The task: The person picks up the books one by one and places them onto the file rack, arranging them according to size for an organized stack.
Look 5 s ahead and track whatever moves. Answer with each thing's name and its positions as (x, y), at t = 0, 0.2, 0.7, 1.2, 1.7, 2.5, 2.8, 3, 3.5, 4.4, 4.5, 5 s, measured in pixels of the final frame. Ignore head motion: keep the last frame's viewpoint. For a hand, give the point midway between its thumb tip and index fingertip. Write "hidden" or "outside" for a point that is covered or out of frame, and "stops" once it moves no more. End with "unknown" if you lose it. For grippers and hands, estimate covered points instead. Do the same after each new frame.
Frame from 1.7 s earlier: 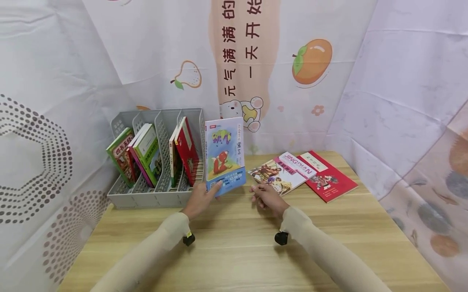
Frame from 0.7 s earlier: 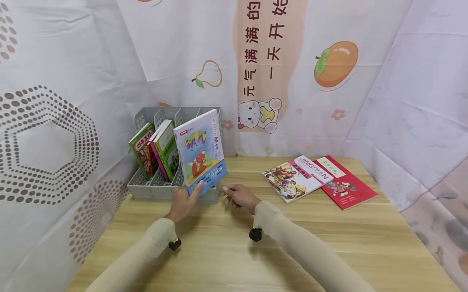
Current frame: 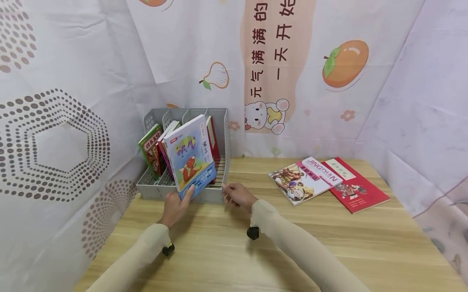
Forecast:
light blue picture book with fox cover: (190, 157) (183, 157) (168, 156) (164, 153) (179, 149) (193, 147) (192, 148) (186, 146) (195, 146) stops
left hand: (195, 188) (190, 187) (179, 188) (175, 187) (180, 185) (192, 172) (191, 168) (191, 169) (196, 169) (196, 168) (197, 171) (204, 169)

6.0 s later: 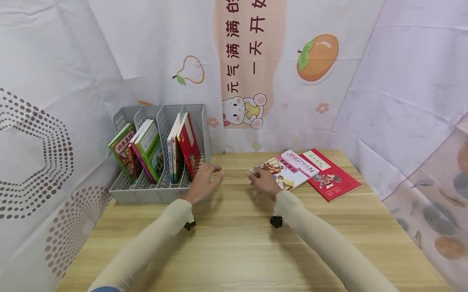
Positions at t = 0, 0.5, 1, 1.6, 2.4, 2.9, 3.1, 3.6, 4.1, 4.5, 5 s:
pink and white JINGDIAN book: (284, 172) (284, 172) (284, 172) (284, 172) (278, 169) (280, 172) (281, 173) (279, 166) (270, 171) (268, 170) (255, 163)
left hand: (226, 171) (240, 174) (247, 178) (245, 181) (244, 181) (245, 181) (245, 180) (248, 180) (257, 192) (258, 194) (246, 190)
right hand: (252, 177) (281, 177) (305, 186) (302, 180) (295, 175) (297, 177) (302, 174) (305, 166) (295, 165) (289, 167) (285, 175)

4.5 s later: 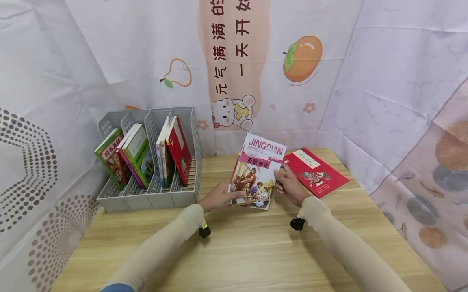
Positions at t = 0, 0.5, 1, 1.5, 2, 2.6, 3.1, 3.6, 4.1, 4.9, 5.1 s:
pink and white JINGDIAN book: (257, 170) (244, 164) (227, 158) (213, 154) (199, 151) (180, 149) (167, 147) (164, 146) (177, 147) stops
left hand: (249, 195) (237, 191) (218, 191) (206, 189) (195, 186) (182, 186) (175, 183) (174, 182) (179, 174) (187, 176) (188, 175)
right hand: (279, 167) (276, 175) (260, 180) (251, 182) (243, 182) (230, 183) (214, 186) (199, 189) stops

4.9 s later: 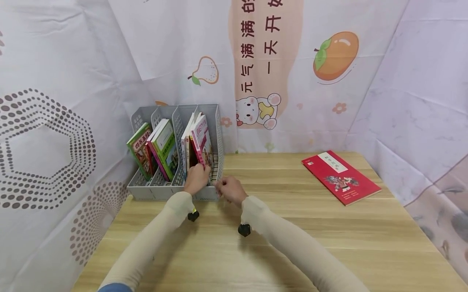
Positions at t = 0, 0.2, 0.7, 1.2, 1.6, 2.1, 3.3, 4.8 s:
left hand: (210, 172) (211, 171) (209, 172) (217, 170) (228, 167) (243, 172) (275, 184) (275, 190)
right hand: (218, 188) (218, 188) (218, 188) (222, 187) (233, 181) (258, 176) (337, 183) unknown

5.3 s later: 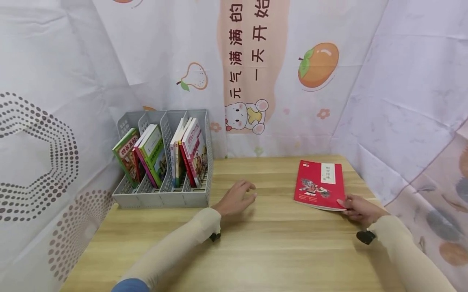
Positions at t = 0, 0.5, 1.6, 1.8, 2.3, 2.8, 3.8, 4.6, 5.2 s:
red book with white title label: hidden (311, 177) (285, 176) (282, 176) (272, 172) (257, 160) (225, 153) (198, 150) (188, 152)
left hand: (260, 192) (260, 193) (282, 205) (279, 204) (269, 200) (255, 190) (228, 182) (207, 180) (198, 182)

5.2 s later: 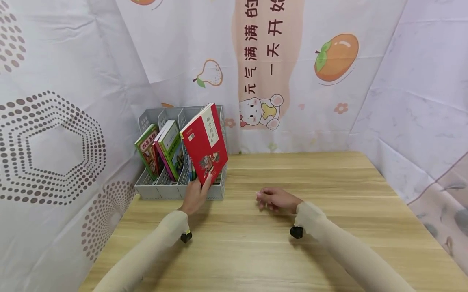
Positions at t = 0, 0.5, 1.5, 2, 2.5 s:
right hand: (262, 199) (243, 196) (224, 191) stops

